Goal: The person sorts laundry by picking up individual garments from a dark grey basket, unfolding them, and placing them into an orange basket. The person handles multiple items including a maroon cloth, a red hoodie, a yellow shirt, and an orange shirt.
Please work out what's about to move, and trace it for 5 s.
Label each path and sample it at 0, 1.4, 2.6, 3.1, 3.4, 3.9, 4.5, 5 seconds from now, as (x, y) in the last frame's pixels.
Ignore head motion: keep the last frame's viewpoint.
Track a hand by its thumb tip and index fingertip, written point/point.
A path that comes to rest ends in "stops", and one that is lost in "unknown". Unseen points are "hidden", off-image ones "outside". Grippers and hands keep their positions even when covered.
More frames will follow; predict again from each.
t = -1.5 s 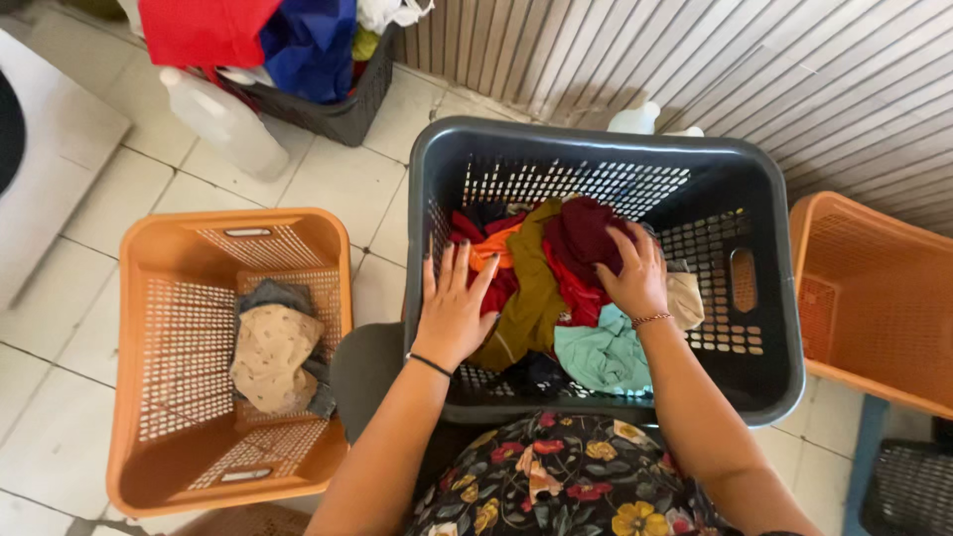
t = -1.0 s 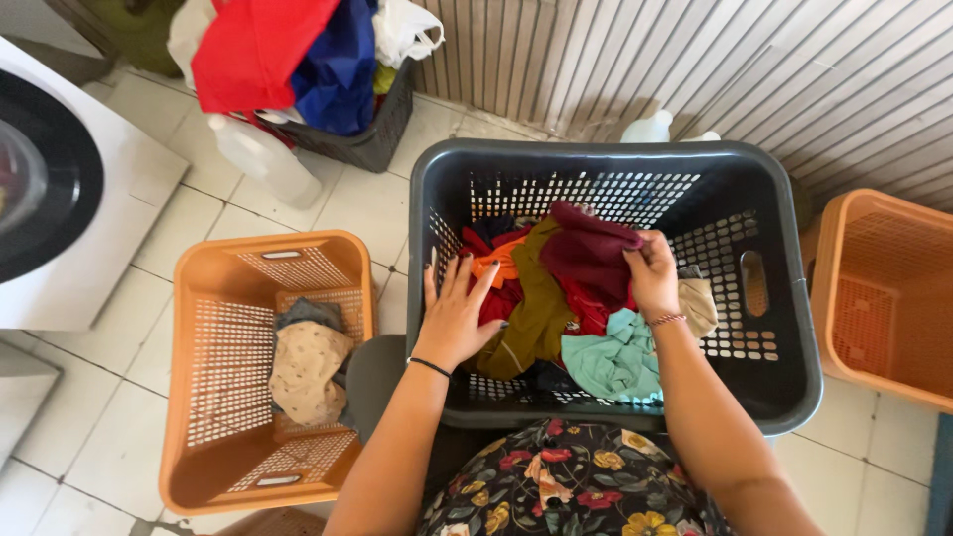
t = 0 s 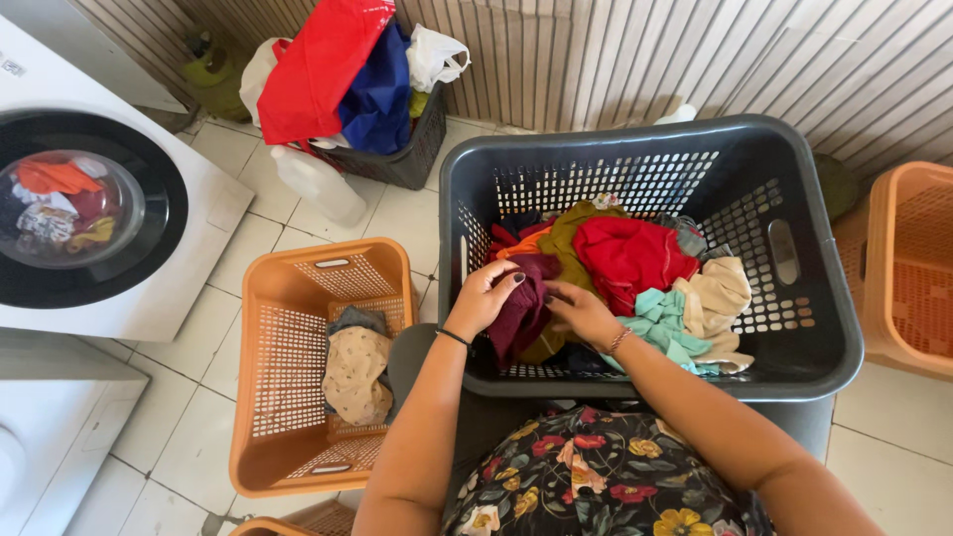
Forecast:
maroon cloth: (521, 305) (545, 264) (547, 303) (527, 313) (550, 301) (548, 281) (567, 280) (573, 270)
left hand: (521, 277)/(520, 272) (489, 257)/(494, 255) (537, 291)/(527, 268) (522, 280)/(518, 271) (537, 306)/(522, 281) (515, 279)/(522, 299) (518, 278)/(514, 256) (531, 311)/(545, 308)
right hand: (546, 303)/(538, 285) (592, 271)/(586, 262) (575, 272)/(572, 274) (544, 308)/(542, 288) (565, 277)/(566, 269) (584, 266)/(589, 265) (604, 250)/(606, 251) (624, 249)/(625, 249)

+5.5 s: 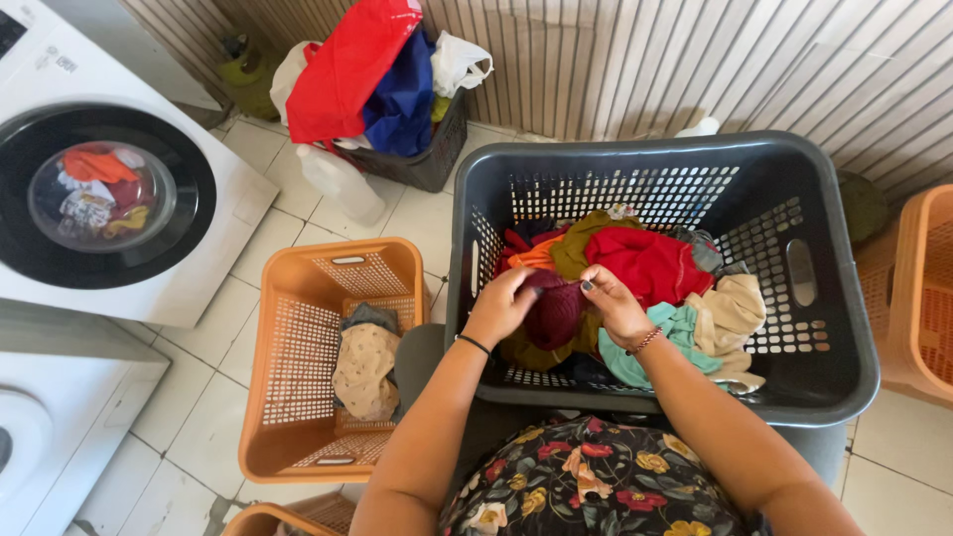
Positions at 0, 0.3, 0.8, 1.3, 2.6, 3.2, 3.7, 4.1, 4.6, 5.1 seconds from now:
maroon cloth: (554, 310) (549, 290) (536, 301) (554, 289) (593, 291) (483, 239) (364, 358) stops
red hoodie: (648, 264) (648, 264) (648, 264) (648, 264) (648, 264) (648, 264) (648, 264) (648, 264) (648, 264) (624, 259)
left hand: (535, 291)/(535, 271) (493, 265)/(505, 261) (519, 276)/(525, 267) (515, 264)/(510, 264) (557, 302)/(561, 262) (373, 300)/(335, 272) (351, 335)/(318, 319) (486, 281)/(456, 230) (530, 315)/(530, 276) (537, 313)/(528, 256)
right hand: (583, 286)/(583, 282) (627, 264)/(625, 263) (556, 315)/(552, 293) (629, 264)/(632, 265) (594, 286)/(583, 269) (596, 304)/(592, 304) (593, 316)/(589, 316) (597, 321)/(590, 317) (600, 313)/(605, 310) (655, 241)/(648, 237)

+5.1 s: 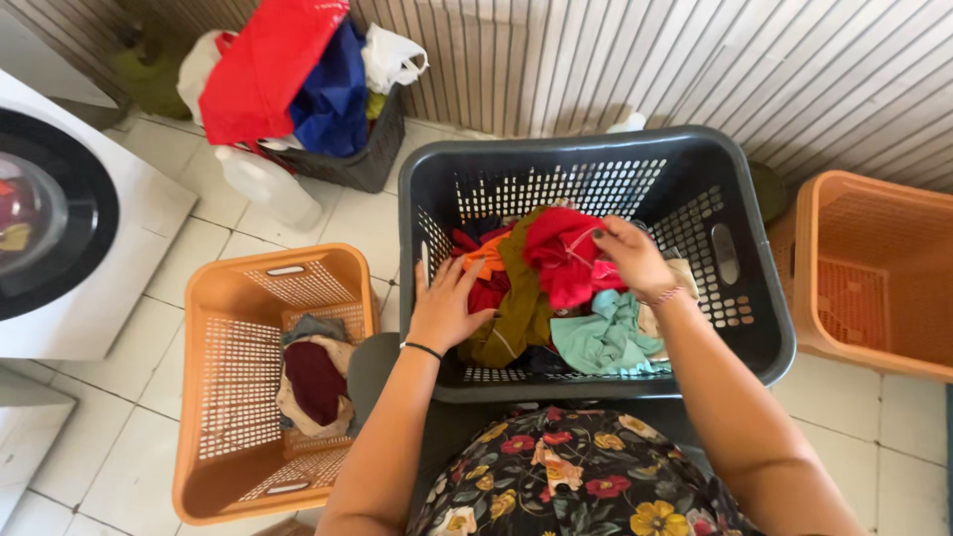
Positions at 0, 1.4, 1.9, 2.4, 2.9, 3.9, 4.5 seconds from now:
red hoodie: (570, 256) (551, 239) (542, 298) (543, 308) (545, 309) (531, 305) (530, 307)
left hand: (492, 312)/(480, 256) (440, 239)/(449, 234) (482, 259)/(481, 250) (518, 301)/(523, 286) (525, 304)/(514, 255) (505, 278)/(503, 267) (508, 287)/(511, 283)
right hand: (597, 238)/(591, 234) (627, 162)/(605, 157) (589, 263)/(585, 234) (546, 325)/(556, 279) (561, 270)/(548, 256) (547, 291)/(539, 280) (546, 294)/(535, 268)

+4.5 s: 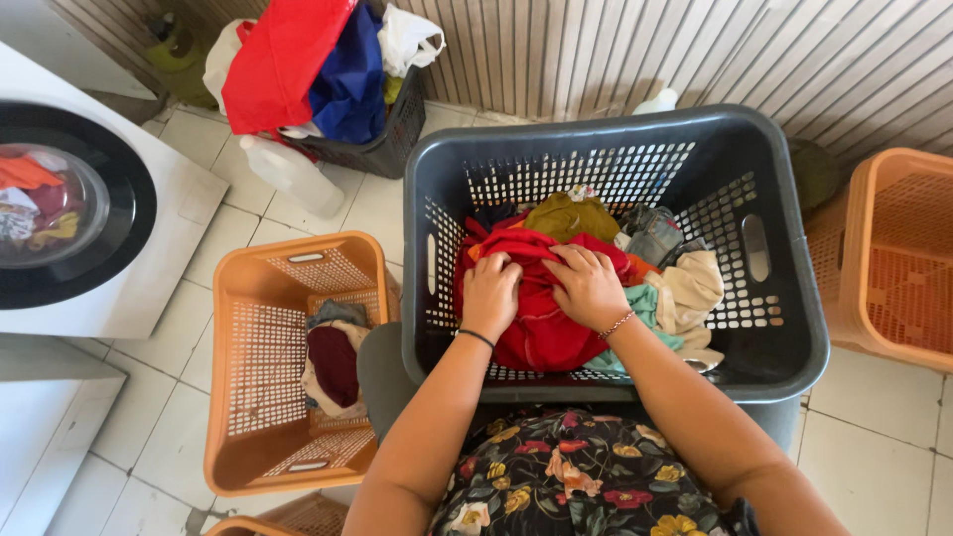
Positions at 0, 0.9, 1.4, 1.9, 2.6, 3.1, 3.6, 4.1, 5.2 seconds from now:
left hand: (516, 280)/(519, 275) (506, 263)/(481, 251) (473, 258)/(475, 246) (500, 254)/(496, 241) (526, 275)/(520, 266) (512, 272)/(515, 263) (520, 270)/(514, 247) (532, 301)/(494, 240) (511, 304)/(514, 295)
right hand: (556, 288)/(543, 260) (552, 290)/(538, 249) (573, 272)/(568, 248) (548, 274)/(542, 268) (569, 270)/(564, 266) (574, 270)/(565, 260) (554, 261)/(554, 256) (593, 250)/(587, 245) (546, 281)/(544, 274)

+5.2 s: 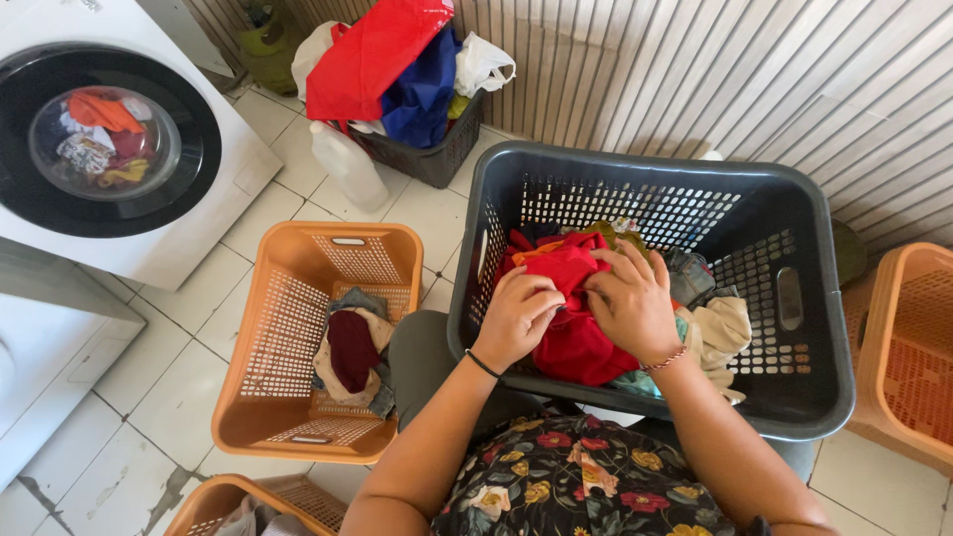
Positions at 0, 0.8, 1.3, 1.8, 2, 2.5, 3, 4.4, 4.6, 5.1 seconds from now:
left hand: (557, 307)/(564, 298) (578, 311)/(572, 283) (553, 294)/(558, 292) (569, 301)/(567, 285) (567, 335)/(575, 282) (595, 316)/(573, 285) (562, 276)/(558, 272) (584, 324)/(584, 307) (558, 275)/(546, 251) (571, 293)/(571, 298)
right hand: (592, 294)/(591, 287) (621, 288)/(619, 283) (623, 286)/(624, 274) (593, 302)/(593, 299) (625, 302)/(618, 295) (621, 295)/(618, 289) (610, 293)/(611, 282) (634, 307)/(632, 302) (668, 286)/(670, 274) (614, 306)/(615, 300)

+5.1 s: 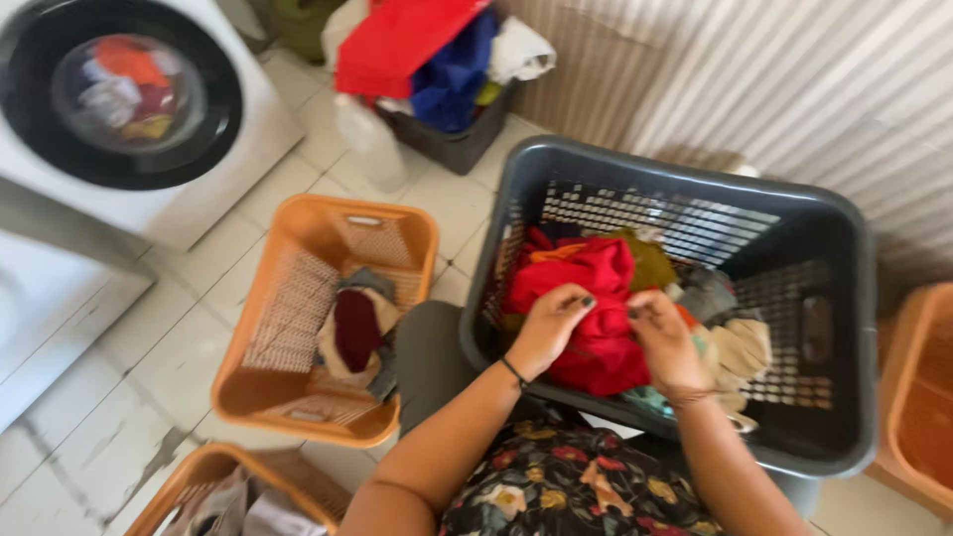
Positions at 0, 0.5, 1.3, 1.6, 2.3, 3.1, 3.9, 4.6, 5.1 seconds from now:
red hoodie: (591, 313) (584, 311) (586, 310) (586, 309) (587, 311) (611, 314) (608, 329) (657, 319) (643, 322)
left hand: (592, 302)/(591, 306) (576, 301)/(577, 311) (575, 301)/(577, 312) (565, 297)/(568, 310) (573, 297)/(575, 309) (572, 302)/(565, 279) (573, 329)/(541, 294) (498, 248)/(496, 240) (549, 294)/(545, 280)
right hand: (634, 319)/(636, 312) (605, 332)/(610, 315) (614, 327)/(612, 317) (611, 330)/(611, 321) (614, 342)/(623, 321) (736, 318)/(742, 312) (598, 332)/(590, 312) (805, 338)/(812, 326) (593, 315)/(596, 288)

